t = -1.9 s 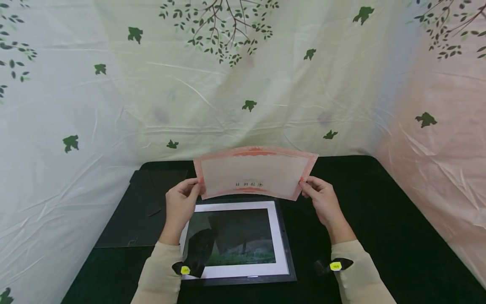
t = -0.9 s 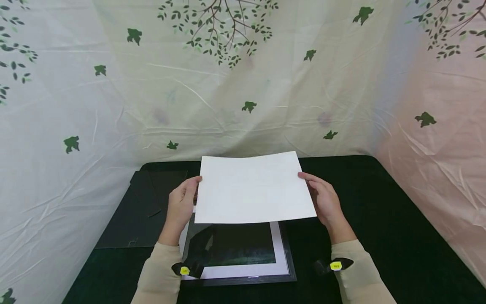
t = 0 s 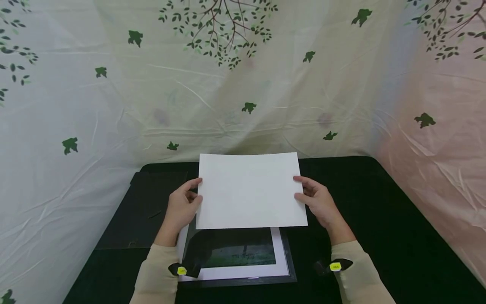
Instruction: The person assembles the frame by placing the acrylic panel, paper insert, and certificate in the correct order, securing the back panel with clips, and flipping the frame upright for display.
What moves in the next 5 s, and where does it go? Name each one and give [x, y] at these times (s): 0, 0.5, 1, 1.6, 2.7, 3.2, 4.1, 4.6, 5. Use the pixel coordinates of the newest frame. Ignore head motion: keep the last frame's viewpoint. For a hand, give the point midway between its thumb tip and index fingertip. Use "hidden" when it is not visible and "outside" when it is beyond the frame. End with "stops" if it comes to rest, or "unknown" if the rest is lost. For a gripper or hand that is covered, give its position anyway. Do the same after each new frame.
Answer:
red-bordered certificate with white back: [250, 191] [242, 205] [238, 214] [232, 229] [229, 239] stops
left hand: [202, 187] [195, 196] [195, 203] [190, 221] [186, 232] [193, 232] [195, 238] [190, 237] [191, 234]
right hand: [294, 185] [282, 200] [278, 208] [273, 213] [270, 221] [268, 224] [277, 217] stops

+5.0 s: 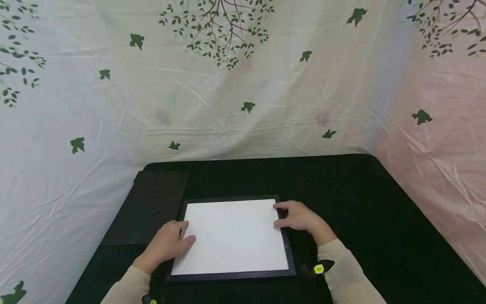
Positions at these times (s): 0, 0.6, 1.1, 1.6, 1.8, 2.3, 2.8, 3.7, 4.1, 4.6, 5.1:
red-bordered certificate with white back: [231, 236] [250, 222] [256, 221] stops
black picture frame: [231, 236] [250, 223] [256, 221] stops
black back panel with stand: [148, 206] [148, 206] [148, 206] [148, 206] [148, 206] [148, 206] [148, 206] [155, 206] [155, 205] [154, 198] [157, 191]
left hand: [192, 231] [212, 217] [217, 217] [209, 218] [188, 215] [152, 217] [142, 224] [141, 225] [135, 218] [133, 208] [134, 198]
right hand: [274, 214] [291, 205] [295, 204] [295, 202] [284, 199] [200, 233] [180, 237] [169, 243] [171, 242] [173, 239] [174, 237]

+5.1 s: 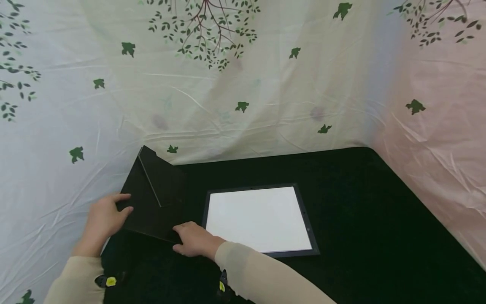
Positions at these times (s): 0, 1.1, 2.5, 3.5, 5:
black back panel with stand: [154, 194] [172, 169] [236, 157] [248, 180] [249, 172]
left hand: [132, 202] [141, 183] [212, 178] [194, 171] [213, 184]
right hand: [173, 239] [234, 207] [266, 181] [302, 168] [295, 172]

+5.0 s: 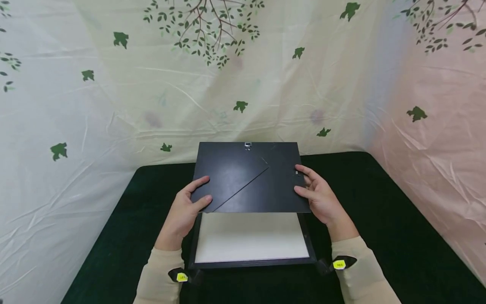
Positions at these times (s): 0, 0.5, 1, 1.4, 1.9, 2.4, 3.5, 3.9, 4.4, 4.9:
black back panel with stand: [249, 176] [252, 190] [250, 207] [250, 216] [250, 222] stops
left hand: [211, 187] [213, 196] [210, 203] [210, 209] [208, 213] [210, 218] [211, 224] [211, 226] [212, 227] [204, 233]
right hand: [296, 176] [291, 186] [287, 196] [287, 202] [291, 200] [289, 206] [289, 207] [289, 211] [290, 212] [301, 222]

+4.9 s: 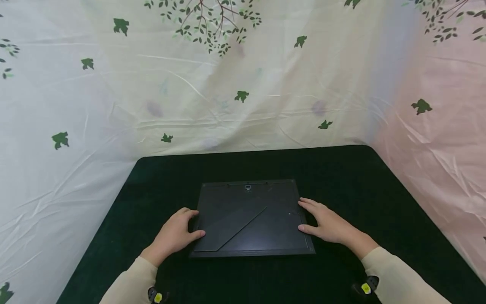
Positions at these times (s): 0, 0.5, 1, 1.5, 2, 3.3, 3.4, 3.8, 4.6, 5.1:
left hand: [203, 222] [202, 234] [203, 235] [203, 235] [204, 234] [206, 228] [206, 228] unknown

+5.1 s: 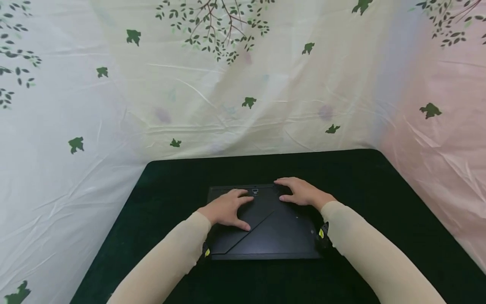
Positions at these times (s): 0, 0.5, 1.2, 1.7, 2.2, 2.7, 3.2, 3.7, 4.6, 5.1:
right hand: [277, 190] [276, 190] [276, 193] [279, 192] [297, 202] [297, 205] unknown

